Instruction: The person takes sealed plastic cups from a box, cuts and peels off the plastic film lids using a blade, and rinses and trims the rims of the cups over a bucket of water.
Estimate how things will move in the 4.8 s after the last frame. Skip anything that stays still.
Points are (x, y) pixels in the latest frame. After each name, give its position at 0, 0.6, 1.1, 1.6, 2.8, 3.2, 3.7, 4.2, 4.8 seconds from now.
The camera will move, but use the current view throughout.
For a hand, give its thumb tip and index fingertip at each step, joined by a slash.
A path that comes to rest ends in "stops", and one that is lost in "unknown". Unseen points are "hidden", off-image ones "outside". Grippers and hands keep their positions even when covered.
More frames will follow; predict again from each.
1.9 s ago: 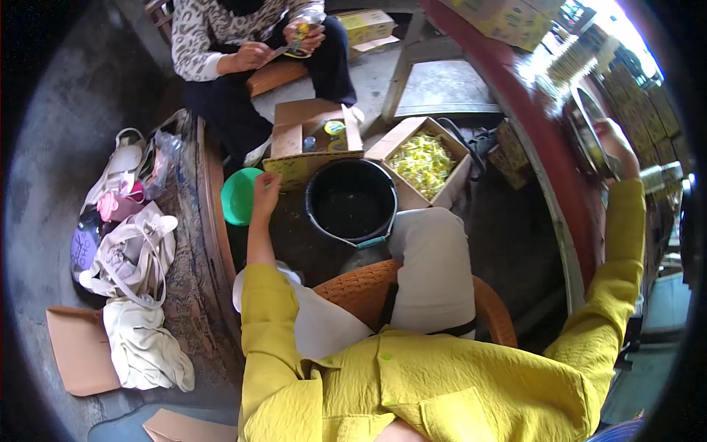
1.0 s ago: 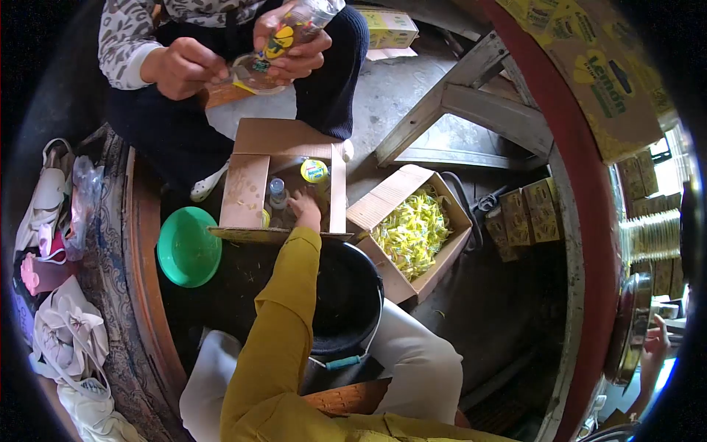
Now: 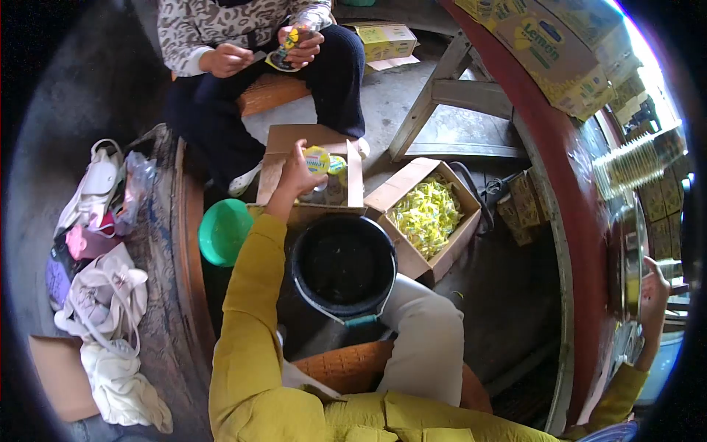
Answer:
clear plastic cup with yellow lemon lid: (316, 162) (272, 319) (308, 302) (320, 283) (320, 288) (308, 280) (324, 288) (331, 287) (314, 292)
flat metal cutter blade: hidden hidden hidden (333, 281) (329, 285) (333, 283) (355, 259) (362, 259) (338, 268)
left hand: (323, 179)/(303, 140) (300, 308)/(214, 259) (334, 301)/(280, 255) (337, 288)/(309, 254) (337, 294)/(311, 258) (325, 287)/(294, 251) (336, 298)/(311, 252) (349, 298)/(316, 259) (335, 297)/(302, 265)
right hand: (642, 290)/(647, 257) (663, 265)/(668, 243) (458, 277)/(461, 252) (353, 287)/(341, 276) (343, 291)/(327, 285) (360, 289)/(345, 283) (356, 266)/(359, 240) (355, 271)/(361, 246) (349, 277)/(348, 257)

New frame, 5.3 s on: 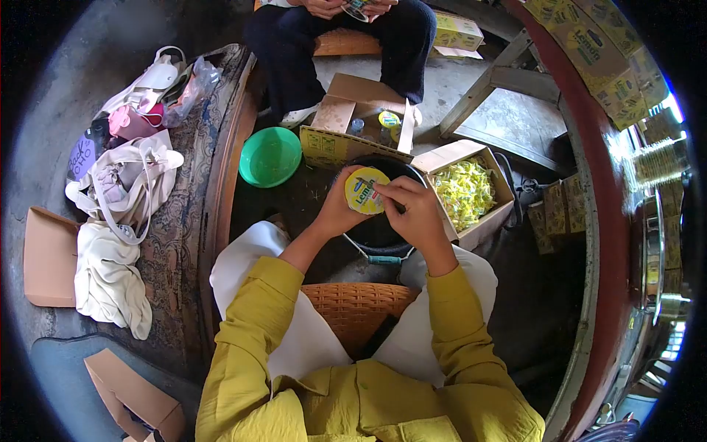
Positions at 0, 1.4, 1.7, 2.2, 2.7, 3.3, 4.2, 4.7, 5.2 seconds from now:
clear plastic cup with yellow lemon lid: (366, 191) (366, 194) (365, 188) (365, 184) (375, 198) (340, 210) (342, 210) (340, 222) (347, 222)
flat metal cutter blade: (373, 186) (373, 191) (378, 192) (420, 191) (440, 185) stops
left hand: (380, 213)/(367, 171) (379, 214)/(368, 174) (378, 204)/(363, 170) (374, 199)/(360, 166) (381, 206)/(376, 182) (361, 213)/(365, 194) (361, 215)/(365, 200) (353, 221)/(350, 213) (367, 223)/(365, 215)
right hand: (385, 199)/(376, 187) (384, 203)/(373, 195) (394, 201)/(384, 195) (434, 202)/(426, 183) (444, 197)/(445, 178) stops

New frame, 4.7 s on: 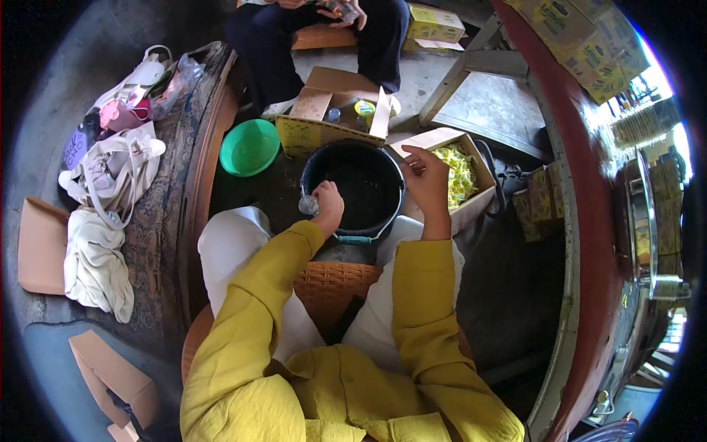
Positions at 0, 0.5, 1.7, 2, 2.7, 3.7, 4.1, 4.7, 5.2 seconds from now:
clear plastic cup with yellow lemon lid: (312, 204) (319, 204) (323, 208) (343, 206) (331, 149) (316, 137) (325, 147) (327, 141) (326, 141)
flat metal cutter blade: (397, 156) (397, 153) (398, 150) (399, 148) (391, 120) (334, 126) (337, 130) (345, 127) (345, 129)
left hand: (324, 203)/(322, 195) (339, 205)/(337, 197) (338, 211)/(334, 208) (347, 209)/(336, 200) (319, 116)/(338, 124) (321, 160)/(307, 125) (333, 173)/(317, 133) (336, 165)/(322, 125) (336, 169)/(327, 126)
right hand: (402, 167)/(403, 149) (404, 165)/(404, 145) (407, 163)/(407, 145) (409, 161)/(410, 142) (388, 139)/(401, 121) (362, 124)/(354, 119) (364, 131)/(354, 123) (373, 127)/(366, 96) (371, 127)/(370, 94)

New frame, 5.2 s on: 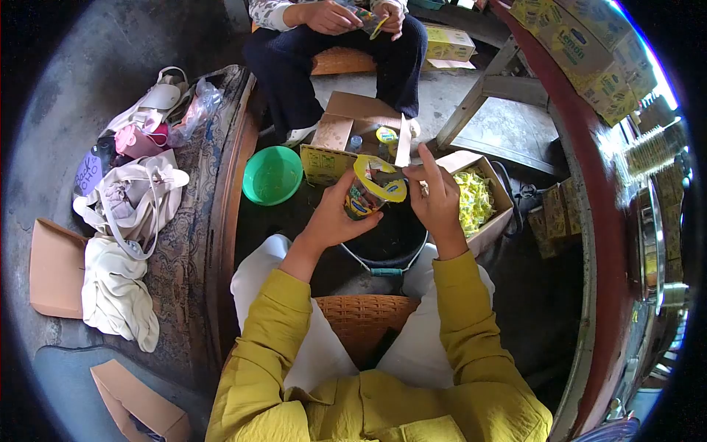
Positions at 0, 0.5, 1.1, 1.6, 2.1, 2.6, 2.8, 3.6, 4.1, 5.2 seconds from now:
clear plastic cup with yellow lemon lid: (371, 188) (379, 207) (373, 186) (378, 200) (378, 213) (375, 192) (374, 193) (373, 216) (383, 234) (379, 227)
left hand: (382, 215)/(371, 172) (384, 238)/(392, 200) (369, 212)/(357, 167) (386, 232)/(385, 193) (377, 240)/(391, 209) (381, 222)/(373, 178) (384, 226)/(376, 178) (376, 245)/(390, 221) (356, 251)/(399, 253) (361, 248)/(402, 241)
right hand: (414, 174)/(418, 144) (409, 180)/(418, 147) (419, 174)/(423, 142) (407, 181)/(412, 148) (404, 183)/(409, 152) (415, 176)/(415, 147) (413, 177)/(414, 148) (403, 192)/(398, 164) (393, 207)/(388, 184) (484, 185)/(485, 178)

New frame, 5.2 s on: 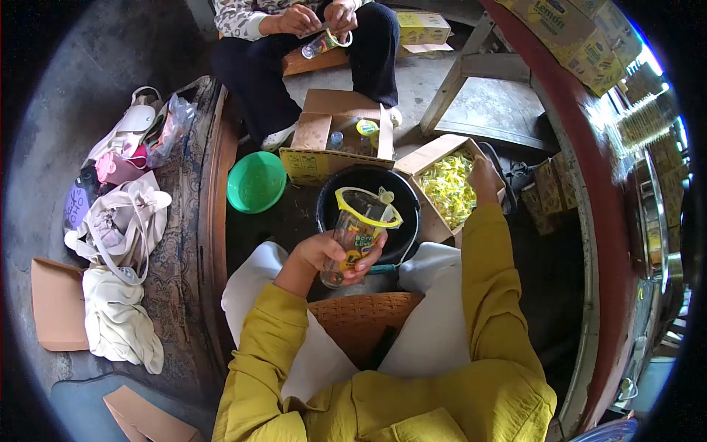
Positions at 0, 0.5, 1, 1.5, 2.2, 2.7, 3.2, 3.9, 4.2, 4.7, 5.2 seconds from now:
clear plastic cup with yellow lemon lid: (357, 232) (351, 226) (354, 219) (355, 220) (356, 221) (354, 218) (358, 214) (329, 221) (318, 227) (327, 223) (332, 230)
flat metal cutter blade: hidden (468, 154) (471, 147) (391, 192) (388, 195) (455, 144) (474, 175) (354, 195) (335, 196) (334, 195) (333, 202)
left hand: (339, 257)/(383, 243) (334, 251)/(378, 236) (351, 252)/(376, 224) (359, 254)/(369, 224) (362, 253)/(369, 228) (360, 254)/(369, 219) (365, 246)/(370, 213) (352, 239)/(322, 195) (340, 244)/(307, 200) (347, 252)/(315, 193) (347, 270)/(333, 209)
right hand: (472, 169)/(472, 161) (475, 172)/(468, 149) (466, 158)/(468, 137) (415, 200)/(389, 180) (408, 213)/(376, 186) (463, 170)/(453, 136) (477, 179)/(476, 157) (384, 202)/(373, 188) (365, 211)/(348, 193) (363, 208)/(343, 192) (359, 214)/(342, 202)

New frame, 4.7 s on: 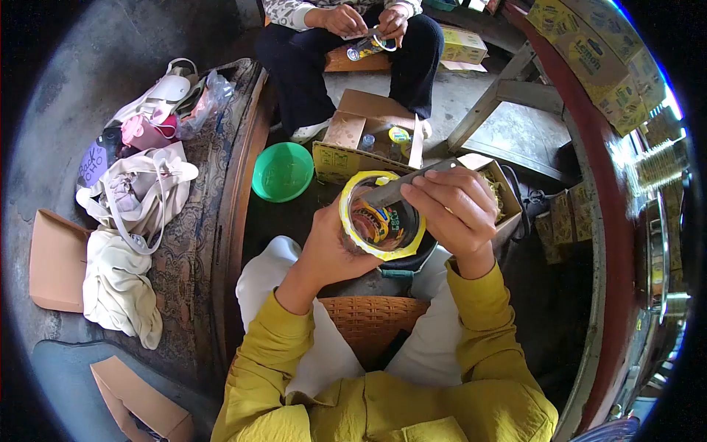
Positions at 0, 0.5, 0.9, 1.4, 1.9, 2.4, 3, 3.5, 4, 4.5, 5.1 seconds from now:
clear plastic cup with yellow lemon lid: (380, 217) (385, 223) (388, 231) (384, 211) (382, 165) (393, 185) (405, 187) (412, 202) (409, 198) (420, 205) (421, 205)
flat metal cutter blade: (398, 189) (395, 196) (400, 197) (445, 158) (477, 181) (471, 191) (483, 208) (482, 206) (475, 198) (486, 183) (485, 191)
left hand: (394, 248)/(374, 186) (393, 265)/(388, 203) (393, 281)/(399, 218) (399, 256)/(389, 191) (414, 206)/(358, 136) (424, 227)/(379, 151) (430, 234)/(384, 142) (439, 245)/(398, 161) (431, 241)/(394, 158) (444, 256)/(409, 165) (438, 253)/(414, 168)
right hand: (421, 207)/(410, 188) (416, 212)/(406, 197) (418, 207)/(412, 193) (448, 164)/(455, 157) (466, 197)/(482, 185) (459, 212)/(480, 198) (461, 223)/(487, 217) (466, 219)/(488, 218) (465, 210)/(481, 212) (469, 205)/(488, 198) (467, 209)/(487, 207)

